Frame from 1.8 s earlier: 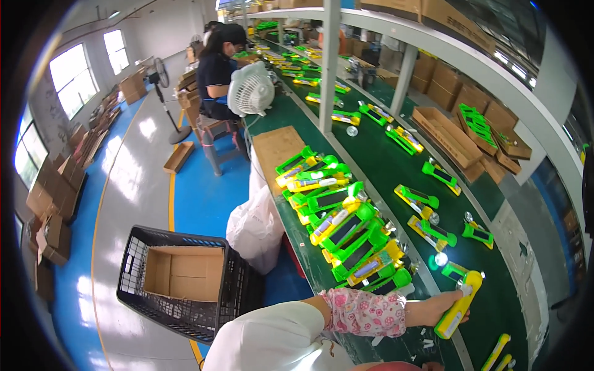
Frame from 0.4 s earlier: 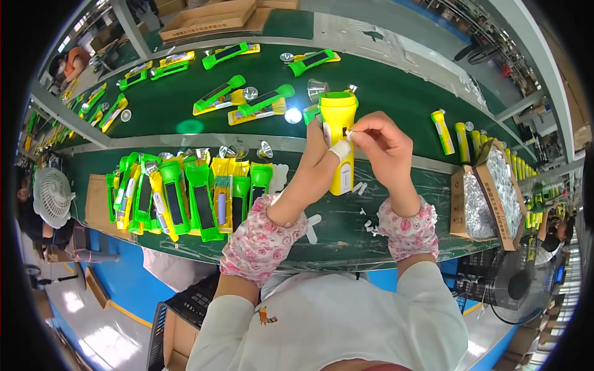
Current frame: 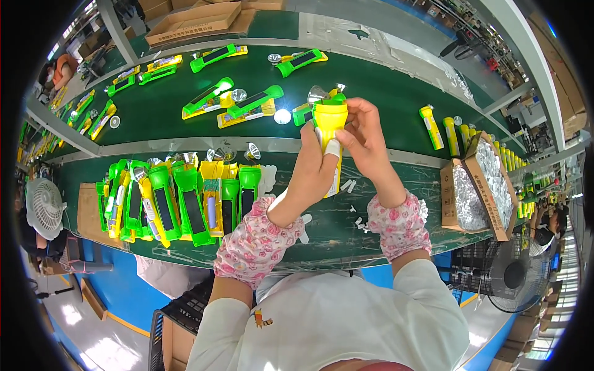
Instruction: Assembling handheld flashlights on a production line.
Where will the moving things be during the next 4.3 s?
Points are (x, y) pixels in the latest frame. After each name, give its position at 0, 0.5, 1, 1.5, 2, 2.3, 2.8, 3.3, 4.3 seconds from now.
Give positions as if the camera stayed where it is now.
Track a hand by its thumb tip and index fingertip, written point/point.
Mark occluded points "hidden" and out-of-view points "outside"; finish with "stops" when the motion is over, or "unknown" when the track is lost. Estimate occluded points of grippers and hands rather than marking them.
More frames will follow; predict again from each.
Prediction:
yellow and green flashlight: (329, 144) (338, 149) (377, 109) (402, 121) stops
yellow and green flashlight: (306, 112) (306, 112) (320, 106) (304, 127) (328, 181) (337, 165) (335, 172) (318, 166) (317, 175)
white oval plastic cover: hidden hidden hidden hidden hidden (351, 156) (334, 171) hidden hidden
left hand: (330, 146)/(323, 122) (330, 133)/(333, 124) (317, 114)/(311, 105) (296, 107)/(313, 114) (321, 166)/(335, 163) (325, 151)/(339, 143) (324, 169)/(330, 154) (302, 156)/(315, 146) (301, 161)/(311, 151)
right hand: (337, 132)/(350, 103) (330, 172)/(346, 129) (369, 121)/(382, 108) (300, 216)/(299, 209) (366, 170)/(362, 170) (354, 158)/(356, 142) (336, 173)/(338, 161) (335, 182)/(339, 158) (342, 187)/(332, 166)

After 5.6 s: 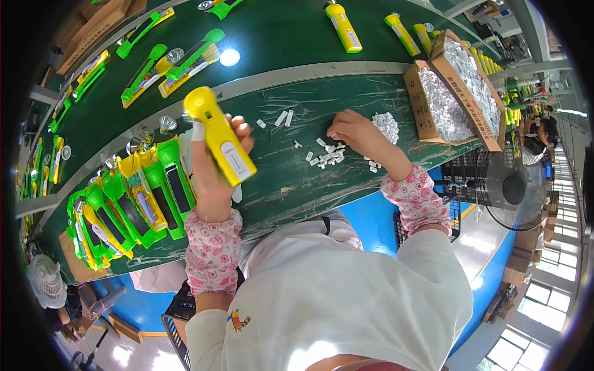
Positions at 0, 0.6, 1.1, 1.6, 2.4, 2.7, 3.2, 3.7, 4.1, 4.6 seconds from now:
yellow and green flashlight: (221, 136) (247, 146) (243, 145) (302, 35) (323, 37) stops
yellow and green flashlight: (192, 62) (192, 62) (192, 62) (204, 56) (187, 94) (151, 146) (191, 142) (223, 128) (221, 131) (212, 131)
white oval plastic cover: hidden hidden hidden hidden hidden hidden hidden (241, 113) (215, 140) hidden
left hand: (198, 118)/(228, 115) (248, 138)/(241, 118) (245, 137)/(239, 117) (193, 73)/(186, 58) (166, 97)/(176, 91) (143, 150)/(162, 138) (168, 150)/(192, 129) (194, 136)/(217, 100) (214, 146)/(209, 113) (193, 127)/(199, 115)
right hand: (336, 139)/(332, 134) (264, 128)/(261, 123) (252, 129)/(255, 93) (296, 39)/(305, 34) (236, 70)/(228, 44) (202, 138)/(195, 138) (238, 140)/(227, 140) (245, 108)/(233, 93) (235, 144)/(213, 124) (254, 130)/(240, 107)

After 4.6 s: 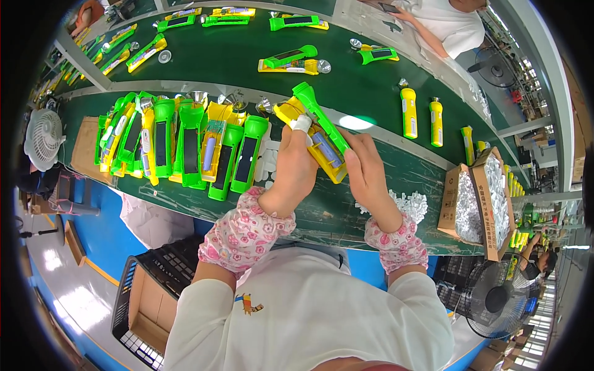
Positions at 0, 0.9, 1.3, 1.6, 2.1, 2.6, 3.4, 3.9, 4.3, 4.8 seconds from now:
yellow and green flashlight: (316, 133) (316, 142) (290, 136) (302, 137) (323, 163) (333, 166) (376, 96) (382, 96) (388, 96) (388, 96)
yellow and green flashlight: (378, 55) (378, 55) (378, 55) (378, 55) (378, 55) (384, 57) (391, 60) (367, 82) (263, 106) (299, 143)
white oval plastic cover: hidden hidden (320, 155) hidden hidden hidden hidden hidden (312, 156) (344, 130)
small white switch button: hidden hidden hidden (352, 184) (342, 156) hidden hidden hidden hidden hidden
left hand: (303, 120)/(309, 115) (297, 124)/(316, 129) (288, 114)/(296, 122) (287, 117)/(305, 120) (317, 152)/(324, 140) (333, 163)/(331, 147) (378, 87)/(372, 89) (362, 73)/(372, 76) (241, 87)/(270, 85) (272, 133)/(299, 125)
right hand: (348, 151)/(344, 130) (316, 181)/(325, 149) (386, 176)/(388, 167) (354, 188)/(356, 179) (343, 161)/(348, 154) (339, 156)/(354, 130) (407, 71)/(405, 61) (375, 109)/(387, 88) (319, 156)/(309, 144) (344, 135)/(344, 128)

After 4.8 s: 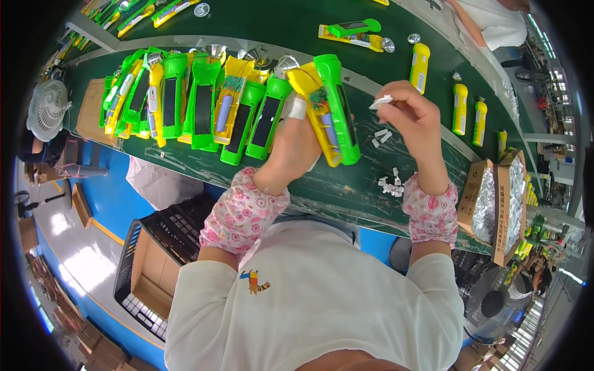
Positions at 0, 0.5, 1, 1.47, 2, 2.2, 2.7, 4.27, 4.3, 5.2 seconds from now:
yellow and green flashlight: (329, 109) (350, 113) (344, 113) (345, 114) (340, 115) (344, 116) (321, 116) (419, 106) (421, 106) (454, 93)
yellow and green flashlight: (351, 33) (351, 33) (351, 33) (351, 33) (351, 33) (351, 33) (351, 33) (351, 33) (351, 33) (353, 53)
white oval plastic cover: (381, 102) (346, 120) (330, 109) (317, 101) (326, 115) hidden hidden hidden hidden hidden
left hand: (299, 95)/(330, 89) (335, 112)/(343, 90) (327, 96)/(335, 87) (331, 104)/(335, 91) (338, 135)/(345, 101) (336, 110)/(348, 101) (309, 91)/(318, 100) (418, 90)/(420, 91) (421, 90)/(423, 91) (363, 49)/(360, 41)
right hand: (380, 108)/(381, 99) (355, 133)/(363, 100) (377, 135)/(368, 113) (377, 134)/(368, 116) (349, 155)/(357, 119) (345, 158)/(350, 124) (392, 169)/(401, 158) (401, 124)/(411, 99) (403, 123)/(414, 99) (370, 78)/(384, 62)

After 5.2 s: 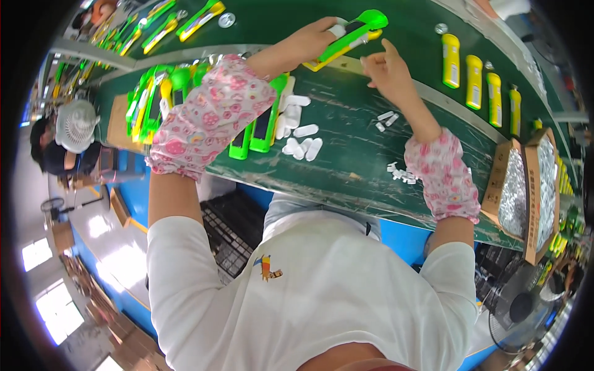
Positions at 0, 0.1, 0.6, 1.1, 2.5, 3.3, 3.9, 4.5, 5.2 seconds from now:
yellow and green flashlight: (346, 41) (308, 52) (284, 106) (351, 120) (330, 96) (302, 98) (352, 132) (363, 107) (371, 15)
white oval plastic cover: hidden hidden (332, 98) (344, 118) (322, 102) hidden hidden hidden hidden
left hand: (342, 35)/(342, 27) (312, 46)/(313, 50) (256, 96)/(291, 96) (321, 104)/(352, 92) (309, 86)/(332, 79) (287, 73)/(312, 78) (345, 120)/(354, 106) (366, 102)/(364, 85) (384, 22)/(367, 11)
right hand: (362, 62)/(375, 44) (333, 106)/(330, 83) (341, 107)/(336, 97) (349, 112)/(338, 95) (351, 122)/(351, 90) (415, 172)/(414, 161) (365, 123)/(366, 115) (371, 96)/(387, 70) (424, 13)/outside

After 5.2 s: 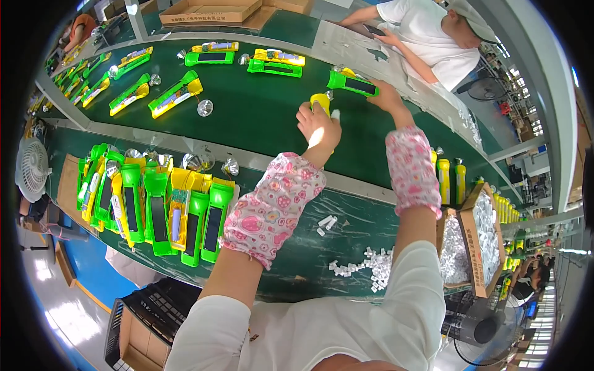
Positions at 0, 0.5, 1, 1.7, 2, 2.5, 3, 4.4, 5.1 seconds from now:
yellow and green flashlight: (320, 109) (319, 125) (315, 156) stops
yellow and green flashlight: (354, 83) (323, 144) (236, 179) (259, 221) (272, 238) (276, 242) (273, 237) (295, 230) (269, 223)
white oval plastic cover: hidden hidden (259, 252) (263, 226) (273, 239) (282, 241) (278, 242) hidden hidden
left hand: (331, 116)/(316, 104) (312, 140)/(331, 135) (203, 172)/(225, 156) (229, 206)/(265, 192) (245, 235)/(275, 204) (261, 240)/(279, 212) (266, 240)/(272, 211) (279, 203)/(289, 196) (255, 198)/(275, 203)
right hand: (370, 99)/(369, 84) (339, 177)/(364, 151) (269, 260)/(261, 250) (275, 225)/(263, 207) (283, 239)/(268, 215) (295, 248)/(295, 240) (283, 247)/(284, 233) (299, 257)/(301, 233) (367, 252)/(368, 247)

